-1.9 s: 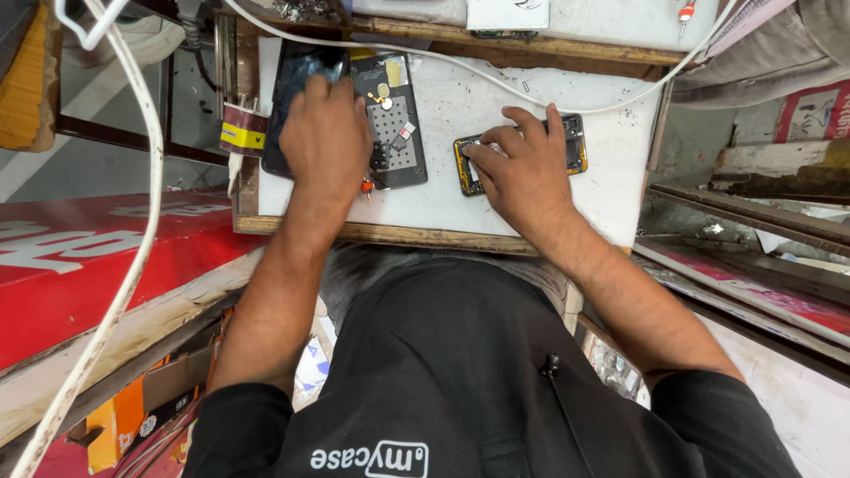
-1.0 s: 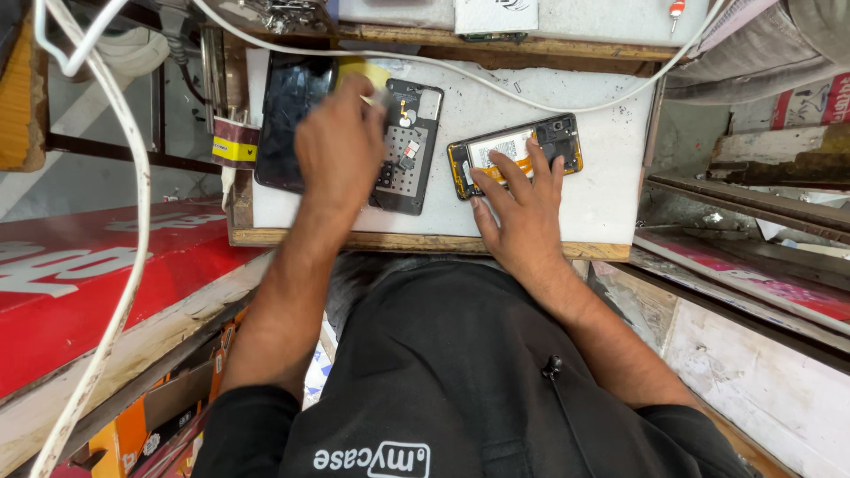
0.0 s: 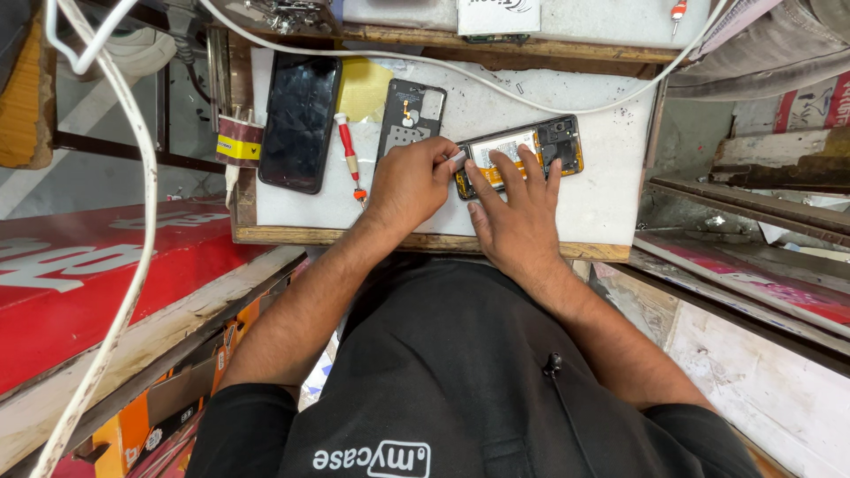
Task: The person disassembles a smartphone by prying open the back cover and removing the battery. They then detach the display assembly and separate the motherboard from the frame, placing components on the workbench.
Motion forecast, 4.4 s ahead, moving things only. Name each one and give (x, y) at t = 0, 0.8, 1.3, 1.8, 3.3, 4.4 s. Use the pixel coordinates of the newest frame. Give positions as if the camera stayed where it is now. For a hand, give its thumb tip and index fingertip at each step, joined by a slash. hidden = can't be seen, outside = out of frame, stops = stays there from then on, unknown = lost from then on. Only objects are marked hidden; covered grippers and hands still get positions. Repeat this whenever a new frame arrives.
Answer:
small silver pry blade: (457, 158) (458, 161) (458, 152) (458, 152) (466, 162) (377, 114)
left hand: (454, 160)/(460, 153) (461, 161)/(466, 152) (454, 156)/(457, 144) (458, 154)/(461, 150) (466, 160)/(473, 154) (470, 215)/(466, 203)
right hand: (472, 209)/(468, 169) (472, 208)/(468, 171) (485, 207)/(481, 168) (475, 207)/(471, 171) (482, 200)/(479, 169) (475, 163)/(474, 153)

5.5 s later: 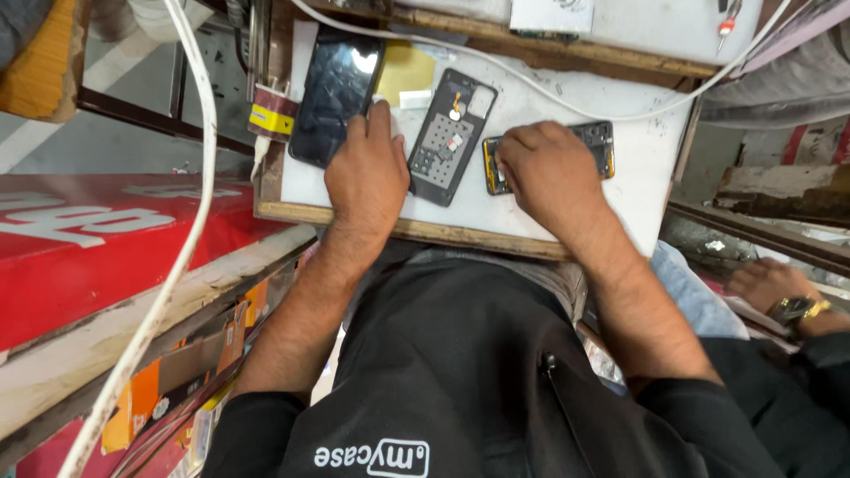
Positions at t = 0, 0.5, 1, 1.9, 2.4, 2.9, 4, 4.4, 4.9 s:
red precision screwdriver: (377, 139) (455, 145) (488, 149) (513, 157) hidden hidden hidden hidden (510, 143)
left hand: (399, 140)/(379, 101) (461, 150)/(454, 101) (492, 154)/(488, 110) (506, 165)/(524, 125) (510, 169)/(531, 139) (512, 160)/(529, 126) (503, 156)/(528, 117) (516, 158)/(529, 127) (515, 154)/(521, 110)
right hand: (503, 166)/(504, 155) (507, 185)/(506, 176) (509, 198)/(503, 181) (510, 197)/(502, 179) (511, 197)/(504, 178) (511, 195)/(504, 174) (521, 187)/(517, 165) (522, 184)/(518, 165) (519, 178)/(518, 161)

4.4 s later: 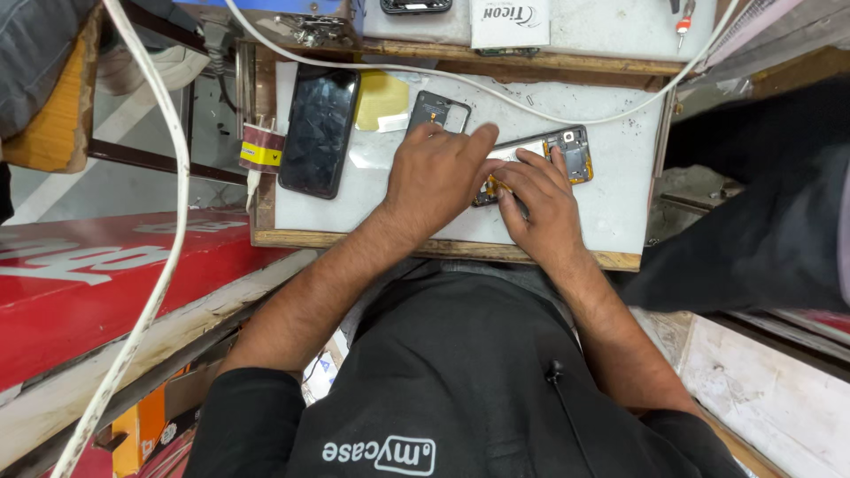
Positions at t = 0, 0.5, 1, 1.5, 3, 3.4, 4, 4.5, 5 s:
opened smartphone with battery and orange flex cable: (529, 163) (528, 163) (524, 164) (514, 171) (448, 209) (402, 229) (478, 174) (502, 162) (497, 162)
black phone midframe with yellow ends: (529, 163) (528, 163) (524, 165) (515, 172) (473, 164) (442, 142) (447, 133) stops
red precision screwdriver: hidden (478, 157) (421, 158) (370, 160) stops
left hand: (491, 169)/(499, 138) (488, 165)/(488, 123) (376, 162)/(356, 101) (411, 199)/(399, 164) (467, 230)/(439, 163) (417, 262)/(371, 173) (448, 258)/(416, 153) (482, 163)/(482, 146) (483, 152)/(496, 137)
right hand: (504, 193)/(497, 175) (499, 187)/(496, 171) (512, 206)/(482, 150) (506, 207)/(475, 145) (456, 173)/(420, 122) (450, 178)/(398, 142) (527, 164)/(543, 116) (524, 127)/(520, 99) (521, 126)/(509, 107)

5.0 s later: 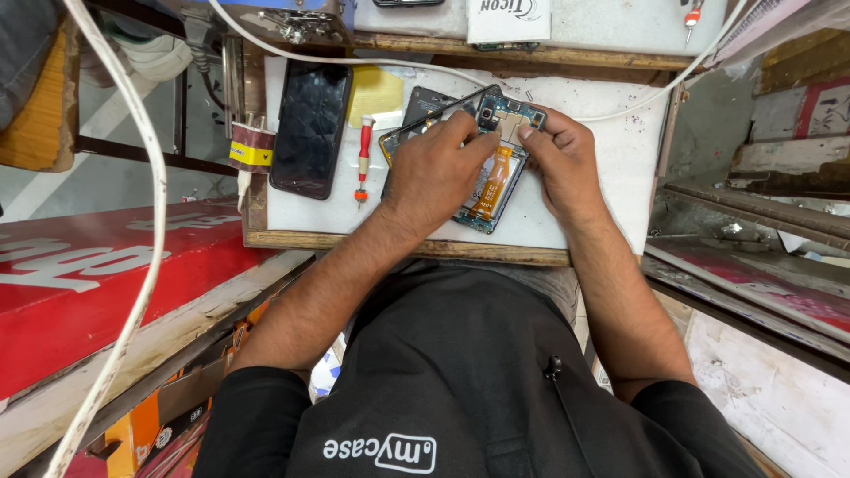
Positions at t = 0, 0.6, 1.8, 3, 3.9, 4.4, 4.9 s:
opened smartphone with battery and orange flex cable: (494, 162) (494, 164) (506, 160) (541, 168) (543, 166) (571, 161) (552, 183)
left hand: (480, 151)/(494, 137) (498, 145)/(501, 130) (476, 212)/(484, 197) (499, 229)/(501, 218) (503, 227)/(508, 211) (525, 243)/(515, 172) (523, 251)/(529, 166)
right hand: (519, 124)/(507, 104) (521, 125)/(510, 104) (567, 93)/(527, 46) (607, 124)/(575, 84) (605, 120)/(572, 84) (648, 141)/(623, 94) (546, 202)/(595, 136)

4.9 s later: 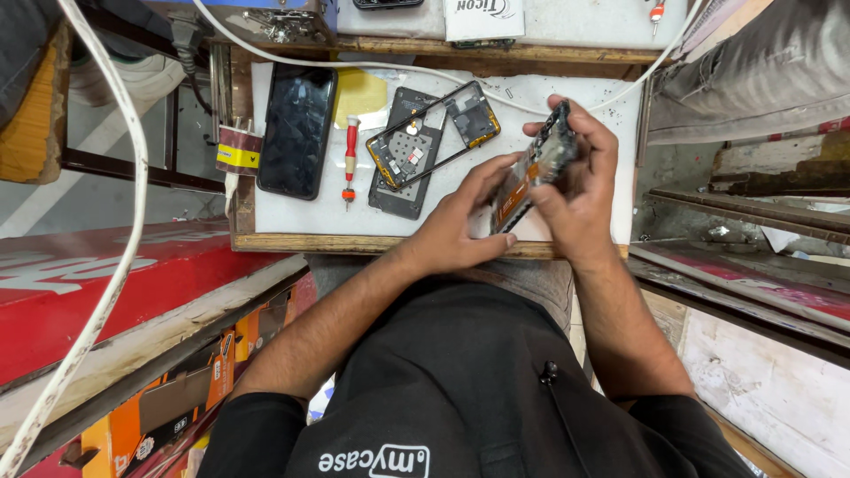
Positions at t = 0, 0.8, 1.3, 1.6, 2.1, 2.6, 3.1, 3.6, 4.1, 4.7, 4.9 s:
opened smartphone with battery and orange flex cable: (534, 170) (525, 141) (529, 146) (526, 143) (528, 131) (522, 137) (527, 139) (525, 137) (532, 145) (522, 166) (520, 165)
thin metal razor blade: hidden hidden hidden hidden (274, 76) (459, 130) (472, 134) (485, 138) (497, 142) (493, 170) (494, 174)
left hand: (511, 241)/(512, 157) (346, 165)/(347, 141) (288, 31)/(269, 9) (278, 18)/(276, 8) (278, 71)/(289, 61) (466, 149)/(455, 111) (491, 139)/(490, 119) (496, 132)/(494, 117) (493, 144)/(493, 134) (491, 174)/(488, 161) (486, 186)/(487, 175)
right hand: (529, 185)/(572, 120) (481, 160)/(531, 124) (482, 163)/(535, 130) (487, 154)/(545, 111) (483, 140)/(536, 99) (485, 137)/(542, 113) (493, 135)/(541, 115) (495, 129)/(542, 111) (491, 154)/(541, 130) (547, 152)/(556, 156) (545, 154)/(558, 154)

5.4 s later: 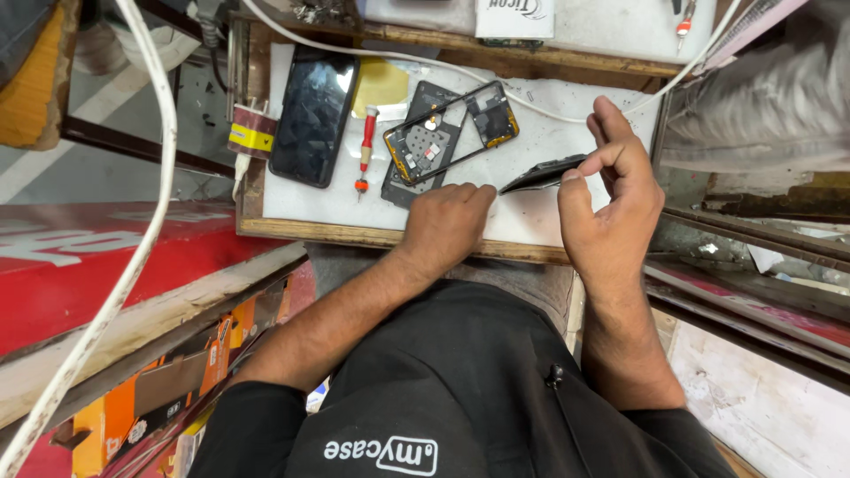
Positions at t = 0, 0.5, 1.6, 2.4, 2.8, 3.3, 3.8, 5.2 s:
opened smartphone with battery and orange flex cable: (542, 175) (540, 174) (553, 185) (545, 164) (554, 155) (550, 156) (558, 160) (478, 137)
thin metal razor blade: (497, 193) hidden hidden (520, 153) (526, 184) hidden hidden hidden
left hand: (478, 205)/(486, 197) (317, 16)/(303, 20) (536, 181)/(531, 169) (512, 160)/(506, 148) (516, 193)/(515, 183) (507, 207)/(506, 202) (424, 140)/(424, 140) (474, 171)/(459, 51)
right hand: (577, 173)/(588, 169) (568, 166)/(579, 165) (599, 229)/(567, 199) (537, 190)/(569, 155) (539, 182)/(567, 157) (543, 183)/(560, 147) (558, 188)/(572, 149) (550, 147)/(559, 90)

